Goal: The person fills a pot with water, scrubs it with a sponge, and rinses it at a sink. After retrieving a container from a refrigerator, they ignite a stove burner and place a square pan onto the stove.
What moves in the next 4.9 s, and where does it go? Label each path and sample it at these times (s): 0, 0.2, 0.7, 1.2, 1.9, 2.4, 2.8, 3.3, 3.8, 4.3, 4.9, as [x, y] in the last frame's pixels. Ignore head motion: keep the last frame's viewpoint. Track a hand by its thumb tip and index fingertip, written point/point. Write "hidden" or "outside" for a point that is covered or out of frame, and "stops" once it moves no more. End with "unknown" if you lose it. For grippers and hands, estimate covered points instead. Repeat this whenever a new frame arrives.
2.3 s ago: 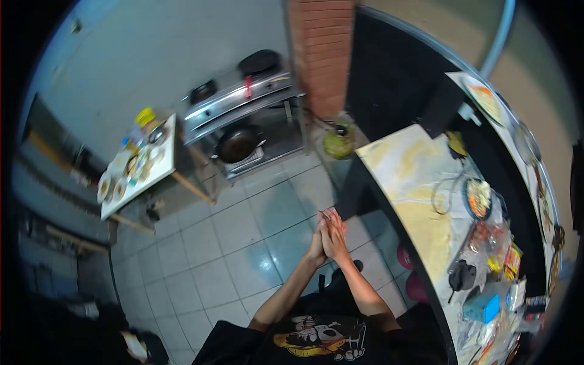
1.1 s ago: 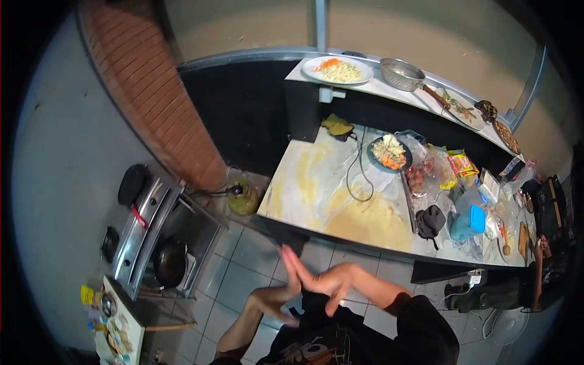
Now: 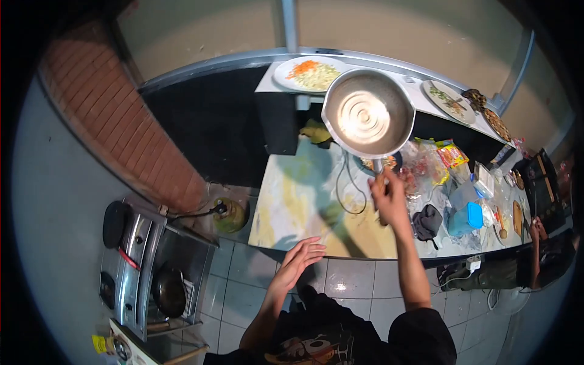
metal saucepan with wooden handle: [369, 114] [263, 185] [154, 358] outside hidden hidden hidden hidden hidden hidden hidden
left hand: [306, 243]/[318, 237] [272, 264]/[286, 254] outside outside unknown
right hand: [370, 177]/[375, 180] [285, 249]/[295, 251] outside outside unknown

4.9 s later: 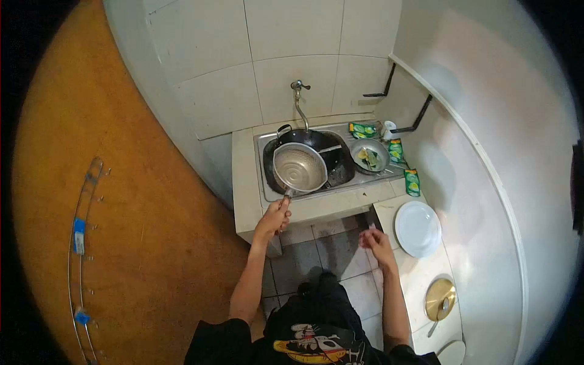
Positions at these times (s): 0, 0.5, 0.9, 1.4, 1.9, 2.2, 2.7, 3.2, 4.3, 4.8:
metal saucepan with wooden handle: [299, 168] [306, 139] [308, 131] [305, 134] [302, 134] [302, 137] [305, 134] [304, 137] [284, 131] [286, 130]
left hand: [287, 196]/[291, 206] [295, 156]/[299, 165] [299, 149]/[304, 158] [297, 151]/[301, 161] [294, 149]/[298, 160] [294, 154]/[298, 163] [296, 149]/[299, 160] [296, 153]/[299, 163] [281, 152]/[276, 156] [282, 153]/[277, 154]
right hand: [366, 231]/[361, 233] [339, 119]/[338, 122] [307, 87]/[308, 90] [303, 90]/[307, 93] [287, 84]/[293, 85] [286, 83]/[290, 82] [302, 89]/[299, 88] [303, 90]/[300, 86] [306, 137]/[303, 140] [300, 137]/[302, 137]

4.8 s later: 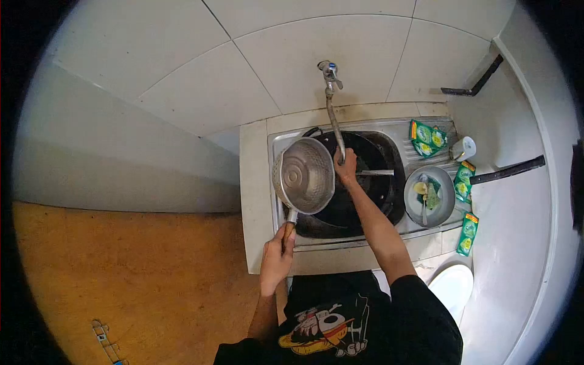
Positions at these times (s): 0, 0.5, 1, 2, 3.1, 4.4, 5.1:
metal saucepan with wooden handle: [304, 175] [346, 178] [380, 163] [394, 165] [348, 190] [321, 190] [310, 195]
green scouring sponge: [433, 196] [433, 196] [433, 196] [433, 196] [433, 196] [427, 195] [326, 202]
left hand: [292, 231]/[288, 222] [323, 217]/[332, 220] [360, 205]/[370, 214] [328, 147]/[332, 159] [333, 222]/[335, 223] [305, 230]/[308, 241] [305, 239]/[307, 251]
right hand: [334, 149]/[338, 145] [372, 176]/[377, 196] [359, 196]/[362, 206] [389, 206]/[396, 206] [331, 205]/[326, 219] [430, 189]/[438, 182] [333, 201]/[330, 196]

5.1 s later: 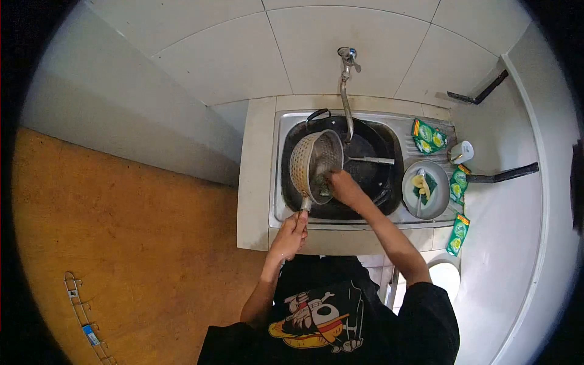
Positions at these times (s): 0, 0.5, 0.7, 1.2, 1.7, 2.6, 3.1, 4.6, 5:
metal saucepan with wooden handle: [316, 166] [319, 165] [314, 163] [313, 158] [309, 156] [306, 155] [312, 150] [316, 155] [311, 155]
green scouring sponge: [326, 182] [335, 171] [330, 187] [319, 183] [314, 184] [315, 172] [305, 184] [296, 182] [288, 184]
left hand: [306, 209]/[305, 224] [310, 210]/[309, 224] [305, 208]/[305, 221] [306, 203]/[304, 217] [301, 203]/[301, 217] [295, 203]/[298, 218] [300, 200]/[302, 214] [295, 200]/[302, 218] [291, 200]/[297, 207]
right hand: [334, 180]/[331, 175] [343, 170]/[341, 164] [337, 180]/[333, 173] [324, 182]/[319, 175] [320, 178]/[315, 173] [318, 175]/[314, 169] [302, 177]/[297, 170] [297, 178]/[293, 173] [288, 180]/[289, 177]

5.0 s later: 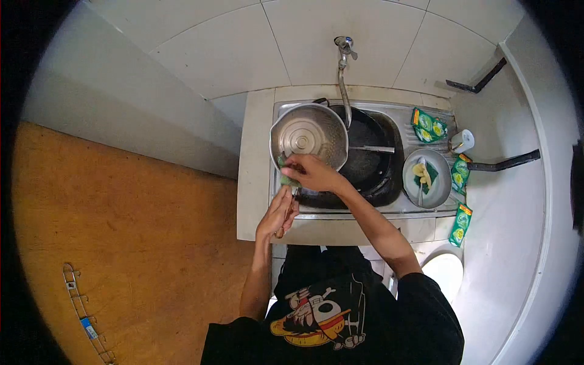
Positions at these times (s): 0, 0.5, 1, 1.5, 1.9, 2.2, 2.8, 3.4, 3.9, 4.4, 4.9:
metal saucepan with wooden handle: [309, 142] [308, 149] [313, 150] [315, 149] [319, 149] [320, 151] [319, 152] [317, 153] [316, 151] [310, 154] [304, 152]
green scouring sponge: [287, 172] [297, 179] [283, 184] [276, 161] [282, 152] [283, 147] [284, 157] [290, 136] [282, 147] [313, 137] [301, 168]
left hand: [289, 188]/[296, 196] [289, 191]/[295, 195] [291, 190]/[299, 203] [297, 190]/[304, 193] [300, 189]/[304, 189] [302, 190]/[303, 186] [302, 190]/[302, 184] [299, 194]/[298, 189] [297, 190]/[297, 191] [288, 188]/[286, 194] [287, 188]/[286, 192]
right hand: [285, 167]/[287, 164] [306, 179]/[301, 171] [288, 175]/[288, 169] [286, 155]/[285, 152] [288, 146]/[287, 142] [289, 143]/[287, 140] [289, 147]/[290, 144] [298, 127]/[299, 125] [288, 137]/[288, 134] [315, 139]/[314, 134] [304, 173]/[300, 162]

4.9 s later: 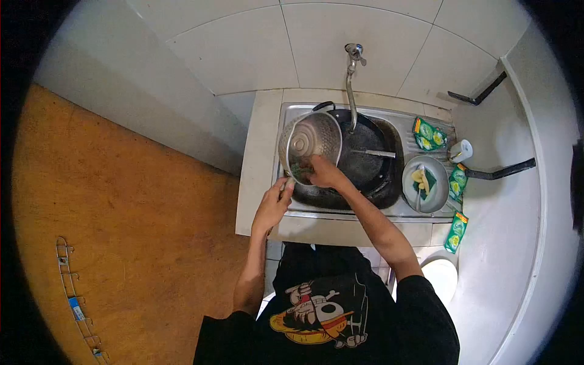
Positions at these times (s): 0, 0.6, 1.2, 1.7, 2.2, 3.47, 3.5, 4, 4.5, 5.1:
metal saucepan with wooden handle: [310, 149] [312, 152] [315, 153] [308, 146] [317, 150] [313, 144] [313, 144] [318, 149] [319, 152] [323, 155]
green scouring sponge: [305, 166] [307, 127] [305, 129] [317, 164] [323, 141] [306, 169] [305, 167] [302, 159] [299, 141] [299, 164]
left hand: [292, 181]/[290, 187] [300, 191]/[299, 197] [304, 192]/[303, 194] [298, 184]/[295, 189] [305, 191]/[301, 190] [304, 180]/[303, 186] [304, 180]/[303, 186] [303, 186]/[304, 193] [303, 186]/[301, 192] [304, 188]/[307, 194]
right hand: [308, 171]/[304, 160] [314, 133]/[310, 123] [313, 134]/[312, 127] [326, 160]/[325, 157] [329, 142]/[326, 131] [311, 170]/[302, 162] [306, 170]/[298, 162] [309, 154]/[305, 149] [299, 141]/[298, 133] [299, 170]/[296, 162]

